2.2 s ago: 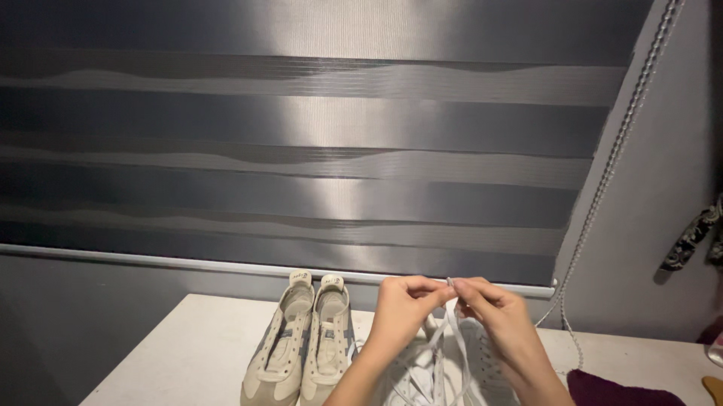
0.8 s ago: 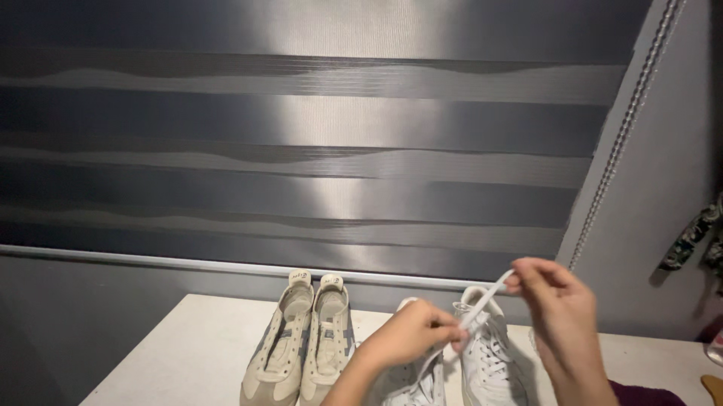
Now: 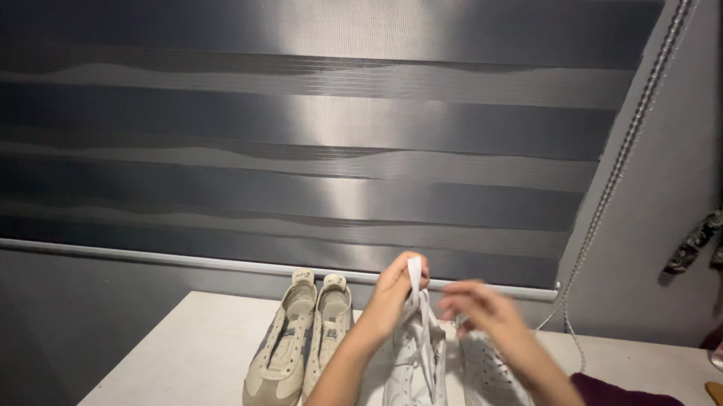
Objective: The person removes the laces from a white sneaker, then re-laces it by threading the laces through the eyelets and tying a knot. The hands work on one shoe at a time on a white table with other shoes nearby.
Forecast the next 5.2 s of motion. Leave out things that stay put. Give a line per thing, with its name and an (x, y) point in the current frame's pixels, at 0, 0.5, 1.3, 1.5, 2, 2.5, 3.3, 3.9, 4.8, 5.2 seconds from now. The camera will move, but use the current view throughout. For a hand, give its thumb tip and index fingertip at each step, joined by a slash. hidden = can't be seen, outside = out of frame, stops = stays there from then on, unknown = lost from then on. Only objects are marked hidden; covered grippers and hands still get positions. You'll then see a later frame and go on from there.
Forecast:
white shoelace: (419, 299) (417, 300) (423, 313) (423, 322) (407, 305) (405, 306) (432, 353) (424, 360) (426, 352) (431, 384)
white sneaker: (415, 370) (405, 374) (402, 377) (400, 374) (422, 381) (420, 385) (421, 388) (417, 388) (418, 391) (422, 391)
left hand: (414, 263)/(426, 273) (410, 259)/(426, 266) (419, 275)/(431, 277) (420, 288)/(426, 287) (396, 260)/(409, 264) (400, 263)/(413, 266) (432, 310)/(438, 323) (423, 305)/(435, 313) (429, 312)/(437, 321) (431, 312)/(439, 320)
right hand: (462, 298)/(446, 298) (416, 388)/(420, 358) (437, 353)/(430, 348) (439, 353)/(431, 352) (430, 357)/(440, 359) (433, 405)/(439, 393) outside/(432, 402) outside outside outside

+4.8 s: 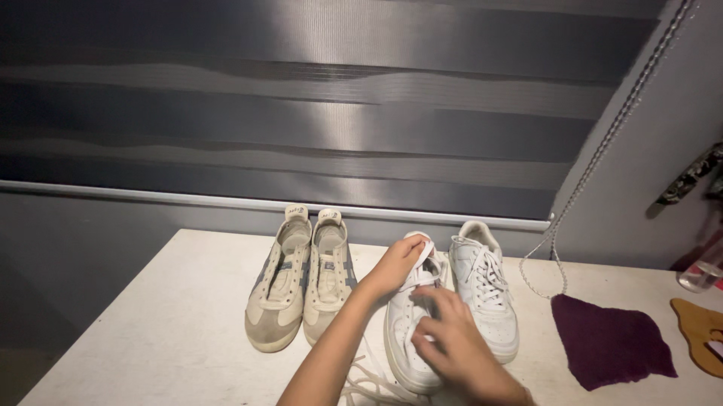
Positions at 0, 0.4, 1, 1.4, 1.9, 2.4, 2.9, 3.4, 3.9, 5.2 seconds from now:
white shoelace: (420, 282) (425, 311) (416, 289) (414, 299) (419, 280) (427, 250) (418, 241) (419, 226) (416, 223) (453, 271)
left hand: (424, 245)/(431, 253) (425, 245)/(434, 252) (426, 244)/(434, 253) (425, 245)/(434, 254) (425, 231)/(434, 244) (424, 185)/(440, 191) (426, 193)/(441, 201) (402, 172)/(419, 185) (388, 168)/(395, 182) (473, 250)/(474, 278)
right hand: (415, 341)/(422, 339) (472, 341)/(482, 344) (410, 341)/(425, 331) (427, 361)/(434, 359) (445, 307)/(441, 301) (437, 315)/(435, 296) (449, 278)/(441, 253) (424, 242)/(406, 251) (426, 247)/(408, 254) (488, 215)/(470, 211)

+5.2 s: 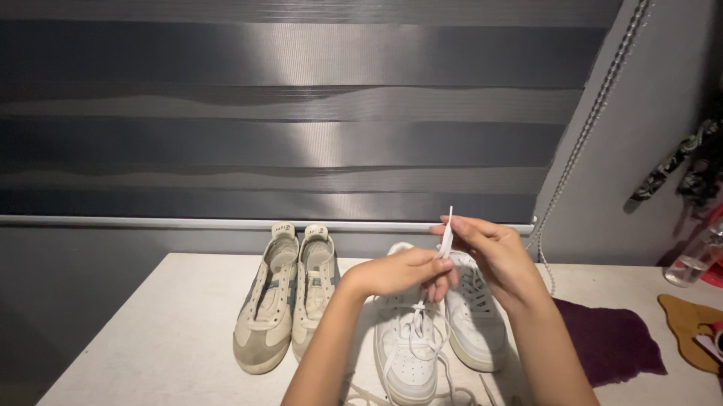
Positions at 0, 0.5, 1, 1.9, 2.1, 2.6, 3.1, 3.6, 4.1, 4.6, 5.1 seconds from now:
white shoelace: (433, 282) (425, 285) (446, 252) (422, 276) (420, 282) (421, 275) (408, 254) (406, 245) (402, 248) (400, 235) (401, 241)
left hand: (450, 260)/(453, 287) (448, 250)/(459, 244) (443, 258)/(448, 275) (424, 222)/(427, 244) (428, 223)/(432, 241) (423, 209)/(429, 229) (393, 184)/(405, 203) (368, 175)/(387, 194) (358, 176)/(375, 189) (344, 170)/(363, 184) (340, 171)/(360, 184)
right hand: (462, 224)/(446, 222) (455, 232)/(453, 221) (572, 191)/(578, 183) (464, 228)/(461, 213) (430, 275)/(427, 270) (418, 317)/(419, 293) (416, 311)/(413, 278) (404, 311)/(402, 306) (414, 332)/(399, 306) (409, 284)/(411, 295) (403, 315)/(410, 310)

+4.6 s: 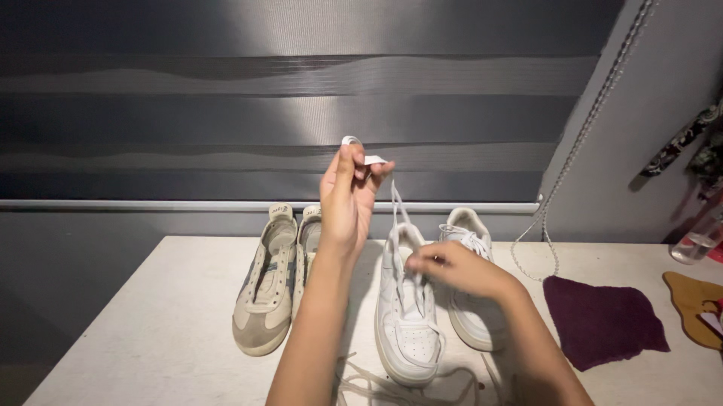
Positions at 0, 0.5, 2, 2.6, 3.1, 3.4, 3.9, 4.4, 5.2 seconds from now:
white shoelace: (400, 217) (401, 222) (400, 222) (397, 222) (395, 222) (393, 224) (385, 219) (389, 226) (361, 306)
left hand: (340, 149)/(361, 163) (337, 150)/(358, 163) (341, 152)/(362, 167) (330, 152)/(351, 165) (334, 153)/(353, 164) (341, 153)/(361, 168) (314, 152)/(335, 165) (371, 162)/(387, 185) (333, 210)/(313, 220)
right hand: (409, 267)/(412, 278) (403, 297)/(410, 293) (413, 279)/(407, 279) (404, 301)/(412, 277) (407, 298)/(408, 291) (409, 278)/(410, 275) (409, 278)/(416, 275) (420, 256)/(422, 224) (410, 308)/(413, 305)

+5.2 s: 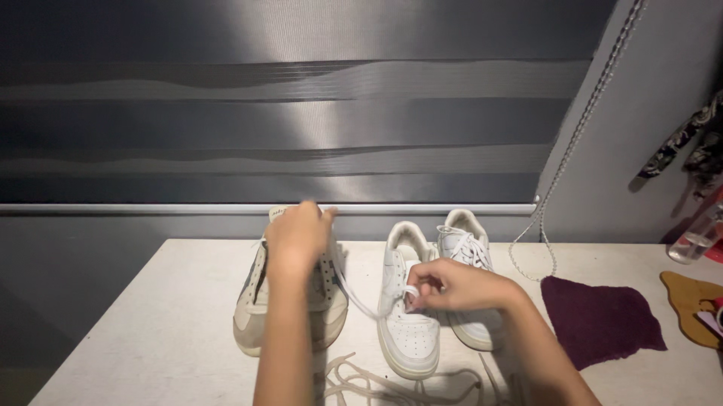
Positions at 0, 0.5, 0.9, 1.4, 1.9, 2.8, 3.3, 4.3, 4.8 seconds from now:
white shoelace: (361, 304) (348, 258) (363, 276) (350, 293) (370, 284) (342, 305) (372, 316) (389, 349) (414, 366)
left hand: (333, 210)/(313, 220) (434, 284)/(427, 290) (388, 295)/(386, 290) (413, 312)/(414, 294) (362, 291)/(362, 272) (192, 275)/(201, 261) (324, 291)/(303, 282) (417, 342)/(419, 336) (370, 296)/(388, 292)
right hand: (410, 306)/(413, 304) (431, 296)/(409, 284) (415, 316)/(417, 309) (417, 309)/(416, 304) (420, 316)/(422, 315) (451, 287)/(466, 304) (446, 286)/(463, 309) (442, 302)/(444, 304) (444, 295)/(436, 279)

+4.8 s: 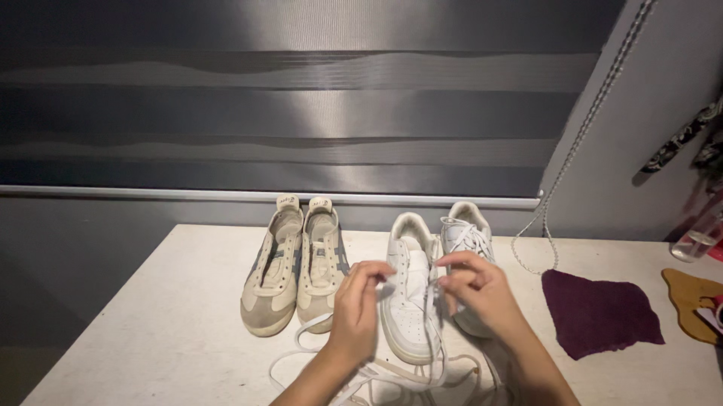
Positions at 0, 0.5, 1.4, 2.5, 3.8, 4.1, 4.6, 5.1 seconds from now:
white shoelace: (412, 350) (409, 321) (407, 323) (434, 292) (394, 325) (391, 325) (391, 327) (407, 317)
left hand: (371, 281)/(389, 277) (402, 291)/(407, 278) (385, 281)/(386, 268) (352, 261)/(352, 253) (400, 298)/(396, 289) (398, 291)/(395, 287) (399, 296)/(400, 289) (386, 298)/(404, 284)
right hand: (444, 282)/(437, 267) (439, 277)/(424, 272) (475, 289)/(450, 288) (538, 309)/(539, 327) (410, 300)/(405, 293) (407, 299)/(404, 293) (408, 299)/(407, 295) (426, 284)/(427, 286)

